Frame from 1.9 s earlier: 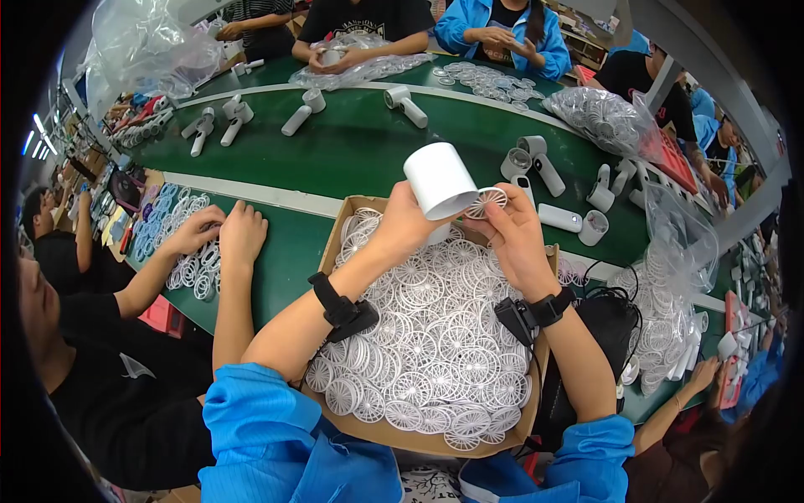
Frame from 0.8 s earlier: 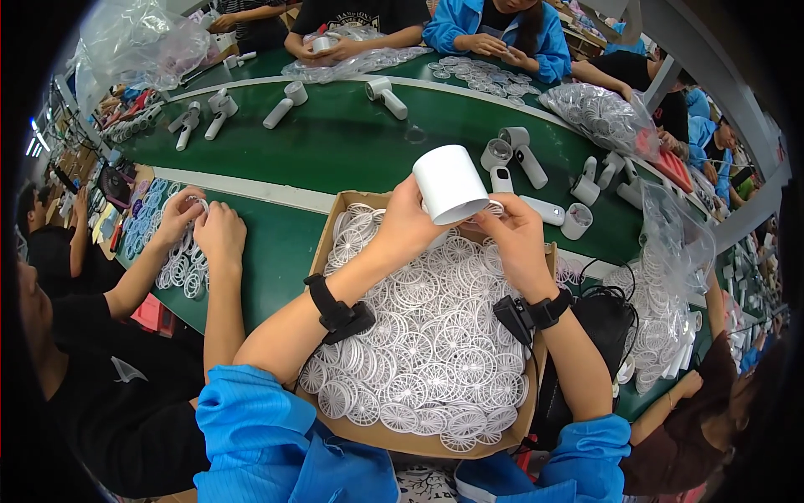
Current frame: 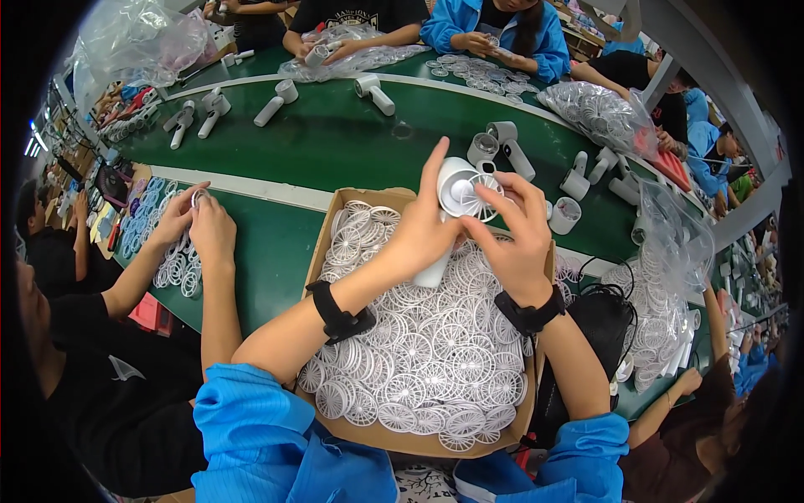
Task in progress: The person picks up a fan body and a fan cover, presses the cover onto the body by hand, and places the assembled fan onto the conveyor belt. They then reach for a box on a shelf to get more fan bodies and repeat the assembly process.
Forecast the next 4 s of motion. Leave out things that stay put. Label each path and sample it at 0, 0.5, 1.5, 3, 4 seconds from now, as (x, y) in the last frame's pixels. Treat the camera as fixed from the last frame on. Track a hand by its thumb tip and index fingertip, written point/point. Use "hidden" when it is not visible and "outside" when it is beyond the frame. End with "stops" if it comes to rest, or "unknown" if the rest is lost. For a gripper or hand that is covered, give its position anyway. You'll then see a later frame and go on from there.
white handheld fan body: (448, 216) (459, 224) (472, 228) (363, 99) (363, 99)
white handheld fan body: (374, 93) (374, 93) (374, 93) (442, 127) (417, 176)
white handheld fan body: (562, 215) (562, 215) (562, 215) (562, 215) (535, 171)
left hand: (466, 218)/(437, 143) (466, 228)/(456, 157) (482, 223)/(472, 160) (451, 142)/(446, 154) (431, 171)/(412, 144)
right hand: (469, 221)/(481, 186) (464, 228)/(473, 197) (480, 207)/(485, 167) (445, 301)/(437, 266) (518, 186)/(526, 168)

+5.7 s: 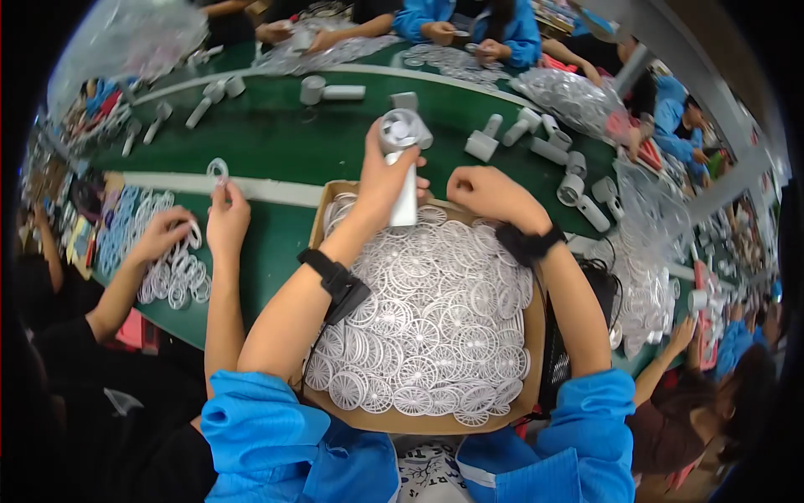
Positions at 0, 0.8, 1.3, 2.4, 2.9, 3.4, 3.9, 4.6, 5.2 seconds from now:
white handheld fan body: (401, 161) (404, 162) (424, 162) (451, 187) (466, 194) (477, 193) (500, 194) (423, 124) (436, 85)
white handheld fan body: (484, 138) (484, 138) (484, 138) (484, 138) (484, 138) (484, 138) (484, 138) (484, 138) (405, 134)
round white spoked fan cover: hidden hidden (452, 176) (465, 164) (466, 170) (466, 169) (467, 169) (370, 104) hidden
left hand: (415, 153)/(383, 125) (418, 153)/(387, 125) (434, 168)/(396, 118) (450, 191)/(425, 135) (456, 195)/(439, 138) (463, 198)/(443, 141) (473, 196)/(456, 145) (396, 123)/(382, 98) (399, 156)/(413, 132)
right hand: (456, 202)/(455, 193) (446, 218)/(442, 214) (459, 178)/(452, 172) (459, 190)/(463, 161) (461, 194)/(467, 168) unknown

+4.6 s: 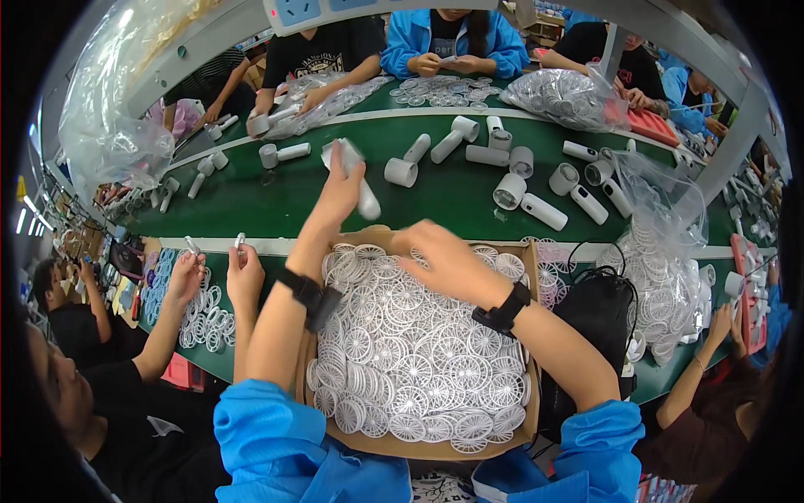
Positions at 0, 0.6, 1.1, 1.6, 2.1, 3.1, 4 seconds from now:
white handheld fan body: (350, 175) (354, 135) stops
white handheld fan body: (407, 162) (405, 169) (382, 169) (406, 203) (408, 206) (427, 208) (455, 229)
round white spoked fan cover: hidden (407, 263) (435, 213) (462, 197) (461, 202) (465, 190) (466, 197)
left hand: (364, 169)/(352, 147) (389, 195)/(401, 169) (379, 161)/(377, 153) (445, 204)/(435, 189) (449, 207)/(439, 195) (444, 196)/(408, 161) (467, 221)/(443, 169)
right hand: (408, 257)/(400, 231) (404, 262)/(408, 254) (437, 206)/(437, 203) (461, 199)/(462, 185) (467, 203)/(459, 193) (471, 205)/(464, 185) (461, 222)/(467, 194)

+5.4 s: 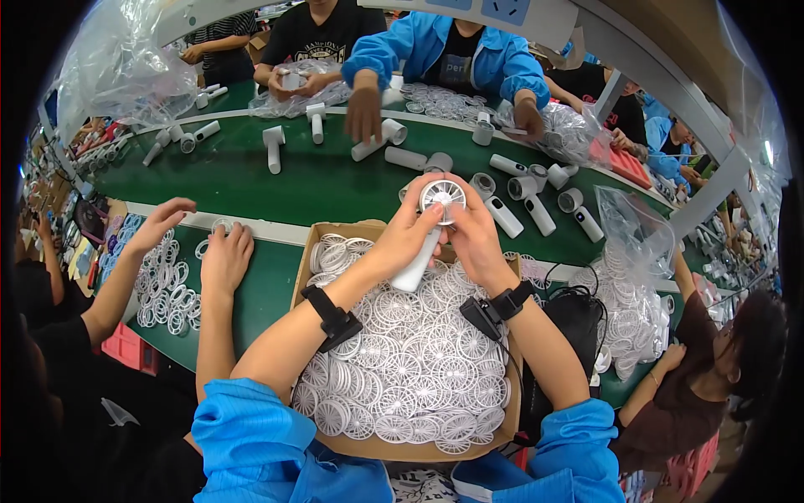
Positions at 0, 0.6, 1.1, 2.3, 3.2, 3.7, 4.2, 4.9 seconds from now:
white handheld fan body: (430, 230) (399, 209) (383, 196) (413, 206) stops
round white spoked fan cover: (442, 202) (406, 178) (377, 166) hidden hidden hidden hidden hidden
small bunch of white spoked fan covers: hidden hidden (510, 216) (504, 257) (519, 258) (527, 260) (536, 261) (542, 266)
left hand: (441, 211)/(441, 181) (422, 192)/(402, 165) (397, 180)/(370, 162) (498, 250)/(509, 255) (502, 250)/(509, 256) (511, 252)/(513, 254) (517, 251)/(522, 252) (535, 260)/(535, 239)
right hand: (453, 203)/(446, 178) (511, 139)/(505, 116) (521, 224)/(520, 218) (533, 282)/(538, 258) (546, 271)/(539, 256) (557, 272)/(552, 259) (565, 279)/(566, 268) (571, 295)/(574, 287)

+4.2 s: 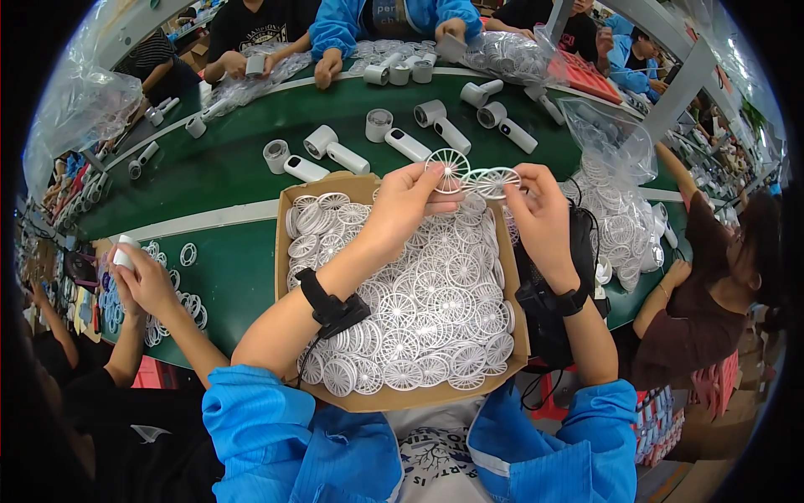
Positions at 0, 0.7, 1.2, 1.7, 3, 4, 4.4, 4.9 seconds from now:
small bunch of white spoked fan covers: (470, 177) (477, 181) (498, 182) (504, 189) (620, 83) hidden hidden hidden
left hand: (445, 170)/(455, 171) (466, 175)/(466, 154) (478, 176)/(478, 158) (494, 187)/(494, 169) (492, 190)/(501, 179) (481, 188)/(492, 188) (480, 178)/(491, 176) unknown
right hand: (506, 191)/(505, 178) (519, 208)/(519, 197) (528, 187)/(527, 174) (523, 191)/(521, 184) (614, 80)/(608, 49) unknown

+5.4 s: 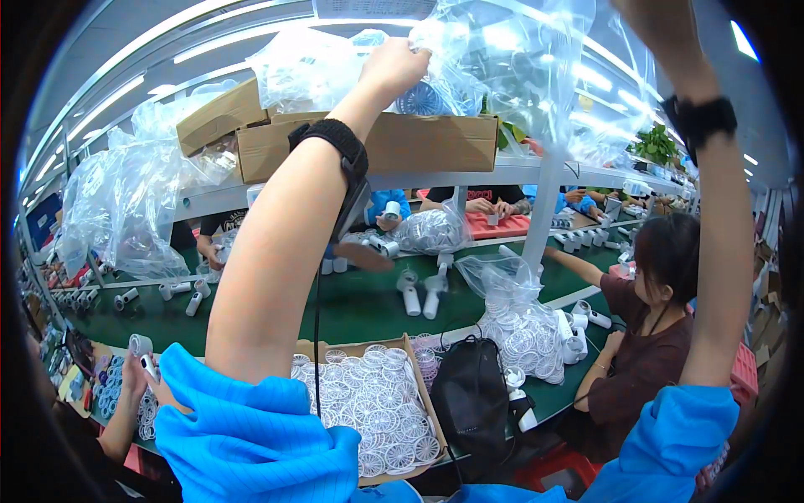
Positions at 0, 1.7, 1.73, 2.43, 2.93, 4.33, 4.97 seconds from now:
clear plastic bag with bluish parts: (509, 69) (549, 75) (547, 71) (532, 63) (521, 87) hidden hidden
left hand: (437, 55)/(425, 60) (465, 20)/(462, 27) (462, 22)/(458, 26) (467, 54)/(462, 10) (456, 106)/(464, 81) (307, 316)/(315, 311) (323, 320)/(333, 320)

